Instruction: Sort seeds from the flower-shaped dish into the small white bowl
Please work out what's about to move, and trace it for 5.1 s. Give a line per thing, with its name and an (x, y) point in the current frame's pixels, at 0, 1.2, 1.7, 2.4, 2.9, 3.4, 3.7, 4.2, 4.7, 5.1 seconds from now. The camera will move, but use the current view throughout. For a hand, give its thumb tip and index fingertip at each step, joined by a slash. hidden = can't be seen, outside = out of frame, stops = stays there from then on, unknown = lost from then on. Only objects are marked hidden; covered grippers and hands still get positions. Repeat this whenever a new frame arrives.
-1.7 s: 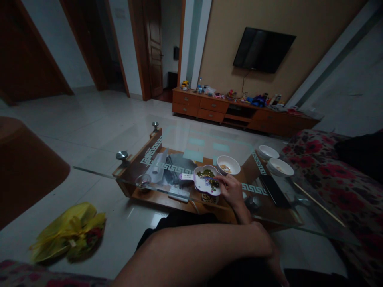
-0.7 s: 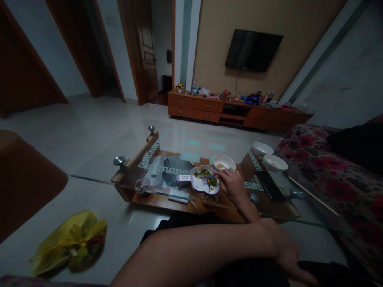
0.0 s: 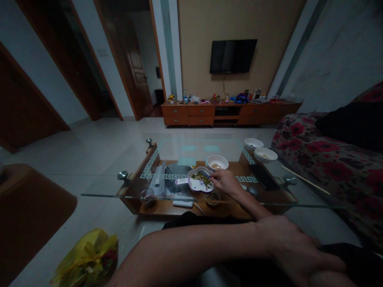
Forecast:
small purple tweezers: (208, 177) (201, 182) (202, 181) (200, 182) (200, 183) (220, 164) (208, 177) (205, 179) stops
left hand: outside/(343, 271) outside/(316, 256) outside/(320, 257) (314, 286)/(315, 254) (315, 285)/(316, 254) outside/(338, 273) outside/(330, 266) (318, 286)/(319, 255) (317, 284)/(318, 254) (315, 283)/(317, 254)
right hand: (212, 179)/(209, 179) (207, 184)/(207, 188) (207, 182)/(208, 187) (206, 184)/(204, 187) (206, 185)/(205, 188) (225, 166)/(224, 166) (213, 177)/(211, 179) (209, 181)/(207, 182) stops

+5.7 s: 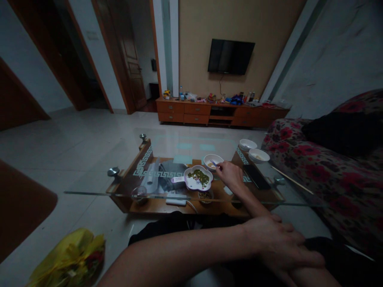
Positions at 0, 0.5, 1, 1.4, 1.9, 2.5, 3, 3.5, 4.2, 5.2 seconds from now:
small purple tweezers: (214, 164) (202, 177) (201, 179) (216, 165) (200, 178) (198, 179) (199, 179) (207, 167) (198, 179) (216, 164)
left hand: (303, 275)/(317, 258) (303, 274)/(311, 253) (301, 273)/(308, 252) (303, 275)/(320, 261) (301, 272)/(306, 249) (301, 273)/(306, 249) (301, 272)/(306, 248) (301, 272)/(313, 254) (301, 272)/(307, 249) (306, 277)/(319, 260)
right hand: (218, 167)/(216, 167) (206, 179)/(204, 181) (206, 181)/(204, 183) (219, 167)/(219, 169) (204, 180)/(202, 180) (204, 181)/(201, 181) (204, 181)/(203, 184) (210, 170)/(207, 169) (204, 180)/(200, 179) (221, 166)/(219, 165)

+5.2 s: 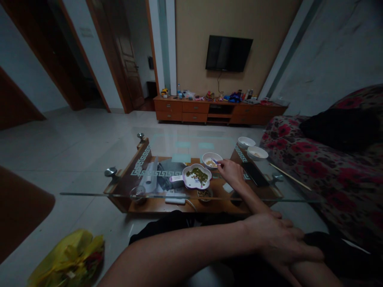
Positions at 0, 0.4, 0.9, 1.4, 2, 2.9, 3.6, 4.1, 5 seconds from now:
small purple tweezers: (215, 163) (201, 174) (202, 176) (202, 172) (216, 164) (204, 174) (211, 161) (205, 172) (213, 158)
left hand: (305, 273)/(317, 255) (302, 268)/(310, 250) (304, 272)/(310, 250) (303, 269)/(312, 252) (303, 269)/(318, 257) (304, 272)/(312, 250) (303, 271)/(317, 255) (303, 271)/(314, 253) (305, 271)/(322, 260)
right hand: (219, 164)/(217, 163) (205, 177)/(203, 178) (206, 179)/(203, 179) (207, 175)/(204, 175) (219, 167)/(218, 167) (207, 178)/(205, 177) (214, 165)/(212, 164) (209, 176)/(206, 175) (216, 163)/(214, 160)

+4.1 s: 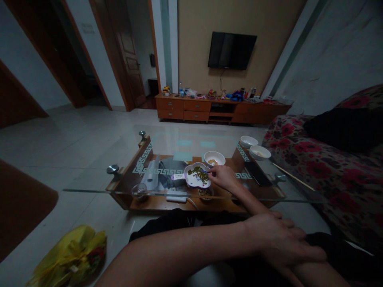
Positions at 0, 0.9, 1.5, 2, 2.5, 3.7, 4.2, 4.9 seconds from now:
small purple tweezers: (206, 171) (215, 157) (200, 177) (201, 177) (216, 161) (210, 165) (214, 162) (206, 177)
left hand: (307, 272)/(318, 254) (308, 272)/(326, 262) (305, 271)/(316, 251) (308, 273)/(317, 252) (305, 268)/(323, 258) (310, 274)/(327, 260) (309, 273)/(328, 263) (307, 269)/(324, 259)
right hand: (211, 174)/(208, 174) (219, 162)/(216, 159) (205, 179)/(203, 179) (205, 180)/(203, 181) (219, 163)/(219, 161) (215, 166)/(212, 165) (216, 166)/(214, 165) (211, 178)/(207, 177)

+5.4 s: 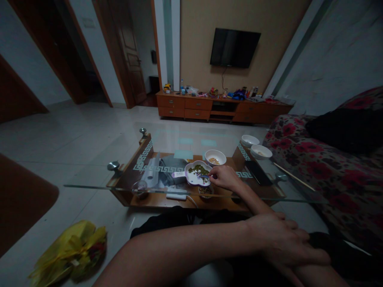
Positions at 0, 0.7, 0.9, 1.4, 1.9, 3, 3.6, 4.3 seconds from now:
small purple tweezers: (206, 175) (208, 175) (208, 176) (215, 161) (210, 168) (207, 172) (207, 172) (216, 159)
left hand: (305, 267)/(322, 256) (308, 266)/(328, 260) (306, 267)/(327, 260) (309, 271)/(331, 264) (306, 274)/(324, 261) (308, 278)/(320, 258) (307, 276)/(319, 255) (309, 276)/(326, 263)
right hand: (211, 177)/(208, 177) (213, 176)/(209, 176) (213, 177)/(209, 177) (218, 164)/(215, 163) (214, 170)/(211, 170) (213, 172)/(211, 173) (212, 172)/(210, 173) (222, 162)/(217, 160)

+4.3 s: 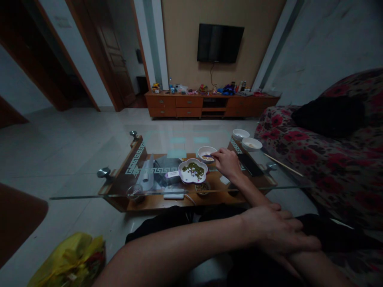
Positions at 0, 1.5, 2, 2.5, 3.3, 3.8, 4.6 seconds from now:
small purple tweezers: (208, 155) (201, 164) (205, 159) (198, 169) (198, 170) (198, 170) (215, 149)
left hand: (299, 256)/(314, 242) (296, 255)/(307, 236) (299, 254)/(311, 239) (298, 254)/(305, 235) (298, 254)/(306, 233) (302, 274)/(306, 234) (299, 254)/(315, 240)
right hand: (215, 157)/(210, 157) (206, 165)/(202, 164) (210, 160)/(205, 159) (203, 170)/(200, 170) (204, 170)/(199, 169) (203, 171)/(199, 171) (221, 150)/(219, 146)

